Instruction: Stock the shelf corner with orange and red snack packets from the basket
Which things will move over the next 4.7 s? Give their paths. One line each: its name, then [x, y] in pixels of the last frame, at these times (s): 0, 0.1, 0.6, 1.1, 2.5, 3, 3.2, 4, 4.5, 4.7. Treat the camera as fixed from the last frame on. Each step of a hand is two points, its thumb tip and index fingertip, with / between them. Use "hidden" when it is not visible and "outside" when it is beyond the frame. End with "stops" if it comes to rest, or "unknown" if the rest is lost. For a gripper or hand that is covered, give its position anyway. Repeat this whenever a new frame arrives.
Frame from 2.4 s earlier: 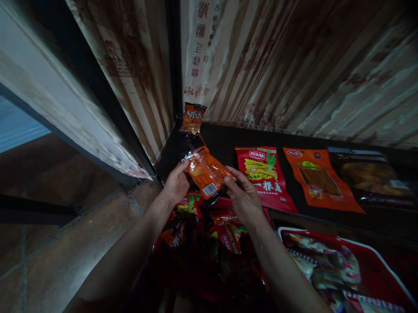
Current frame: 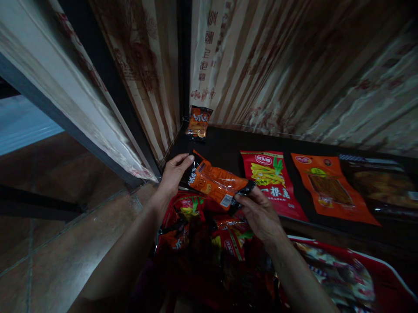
orange and black snack packet: [216, 184] [216, 185] [219, 183] [226, 183] [212, 178] [219, 178] [226, 175] [226, 168] [223, 164] [223, 164]
left hand: [194, 157]/[193, 158] [194, 157]/[190, 158] [189, 157]/[186, 161] [198, 162]/[195, 160] [194, 153]/[195, 156] [196, 152]/[202, 156] [204, 160]/[210, 157] [218, 176]/[214, 161] [217, 177]/[210, 159] [216, 176]/[209, 158]
right hand: [235, 195]/[238, 184] [236, 195]/[238, 184] [246, 187]/[248, 183] [252, 185]/[257, 182] [215, 206]/[222, 177] [219, 201]/[231, 175] [224, 199]/[243, 171] [241, 182]/[235, 174] [235, 184]/[236, 169] [225, 187]/[235, 168]

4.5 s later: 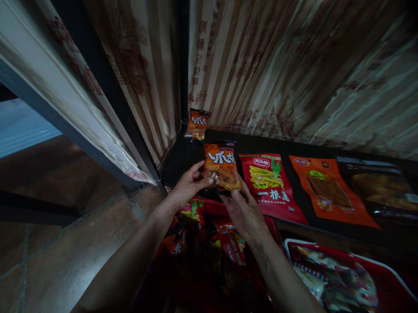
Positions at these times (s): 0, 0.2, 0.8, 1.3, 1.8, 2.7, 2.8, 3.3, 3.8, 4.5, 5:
orange and black snack packet: [221, 167] [222, 167] [224, 167] [223, 166] [220, 162] [221, 159] [224, 156] [206, 133] [198, 124] [197, 127] [197, 128]
left hand: [216, 180]/[209, 162] [215, 179]/[207, 160] [214, 180]/[211, 171] [209, 187]/[210, 172] [204, 181]/[202, 169] [203, 175]/[204, 165] [204, 172]/[206, 162] [192, 155]/[192, 145] [193, 154]/[193, 141] [193, 158]/[196, 145] [197, 141]/[199, 130]
right hand: [233, 187]/[234, 171] [224, 190]/[234, 171] [223, 190]/[237, 169] [222, 189]/[233, 169] [218, 186]/[230, 167] [220, 180]/[230, 165] [220, 177]/[230, 162] [204, 153]/[212, 140] [198, 142]/[204, 129] [198, 144]/[202, 134] [196, 142]/[198, 136]

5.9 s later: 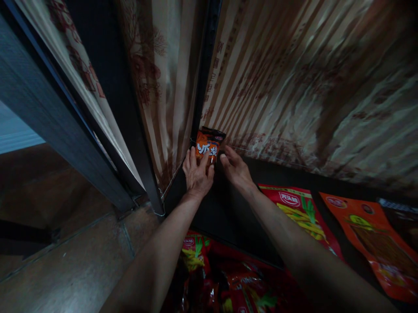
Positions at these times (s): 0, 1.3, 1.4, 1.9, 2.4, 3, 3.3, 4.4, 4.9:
orange and black snack packet: hidden hidden hidden hidden hidden hidden hidden [274, 286] [269, 277]
left hand: [210, 167]/[209, 153] [210, 168]/[207, 151] [210, 168]/[206, 149] [209, 167]/[202, 149] [211, 176]/[211, 160] outside outside [241, 245]/[240, 236] [255, 250]/[247, 236]
right hand: [221, 153]/[223, 144] [212, 146]/[212, 142] [212, 146]/[213, 143] [223, 154]/[228, 150] [257, 304]/[242, 274] outside/[238, 303] [251, 307]/[236, 287] outside/[277, 267] outside/[281, 277]

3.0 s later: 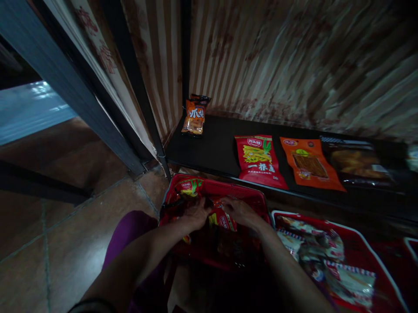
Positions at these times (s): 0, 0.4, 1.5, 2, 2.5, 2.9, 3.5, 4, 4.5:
orange and black snack packet: hidden hidden [224, 173] [222, 170] [194, 158] [186, 159] [190, 157] stops
left hand: [204, 217]/[212, 212] [204, 217]/[210, 220] [206, 155]/[209, 156] [213, 155]/[214, 156] [184, 145]/[189, 148] [176, 144]/[181, 147] [181, 142]/[186, 145] stops
right hand: [223, 207]/[216, 203] [222, 202]/[216, 198] [238, 182]/[231, 172] [243, 181]/[232, 174] [204, 114]/[213, 104] [185, 118]/[191, 105] [190, 120]/[197, 107] [189, 118]/[197, 106] [188, 117]/[195, 106]

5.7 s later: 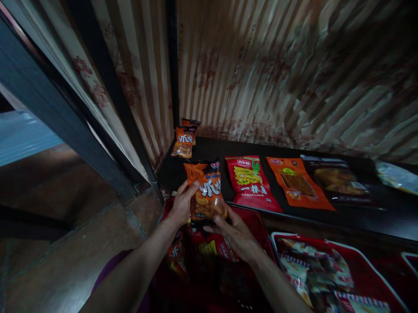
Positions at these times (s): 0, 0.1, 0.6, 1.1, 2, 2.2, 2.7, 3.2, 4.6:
orange and black snack packet: [206, 191] [208, 191] [208, 198] [204, 195] [198, 196] [198, 196] [202, 181] [197, 182] [207, 175]
left hand: [200, 182]/[199, 180] [201, 181]/[202, 177] [195, 175]/[194, 173] [188, 170]/[188, 176] [181, 170]/[182, 178] [180, 168]/[178, 178] [181, 166]/[184, 169] [177, 164]/[180, 170] [198, 177]/[202, 180]
right hand: [215, 214]/[213, 200] [216, 212]/[215, 201] [221, 214]/[224, 199] [223, 210]/[226, 207] [218, 212]/[222, 214] [219, 212]/[226, 216] [219, 204]/[226, 205] [212, 207]/[220, 209] [207, 202]/[212, 198]

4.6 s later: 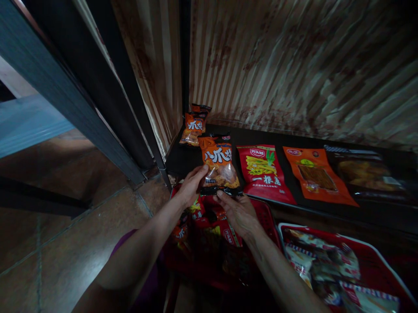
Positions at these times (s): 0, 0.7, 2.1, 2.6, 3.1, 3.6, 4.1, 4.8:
orange and black snack packet: [219, 163] [227, 161] [229, 156] [222, 156] [219, 174] [229, 190] [229, 191] [221, 179]
left hand: [210, 166]/[213, 169] [220, 188]/[220, 178] [217, 174]/[216, 162] [223, 175]/[214, 155] [215, 182]/[216, 171] [220, 192]/[221, 186] [222, 191]/[223, 180] [216, 178]/[215, 171]
right hand: [219, 191]/[223, 187] [231, 188]/[231, 186] [235, 185]/[235, 178] [221, 195]/[218, 187] [257, 174]/[248, 169] [249, 174]/[250, 174] [242, 172]/[243, 172] [232, 176]/[231, 173]

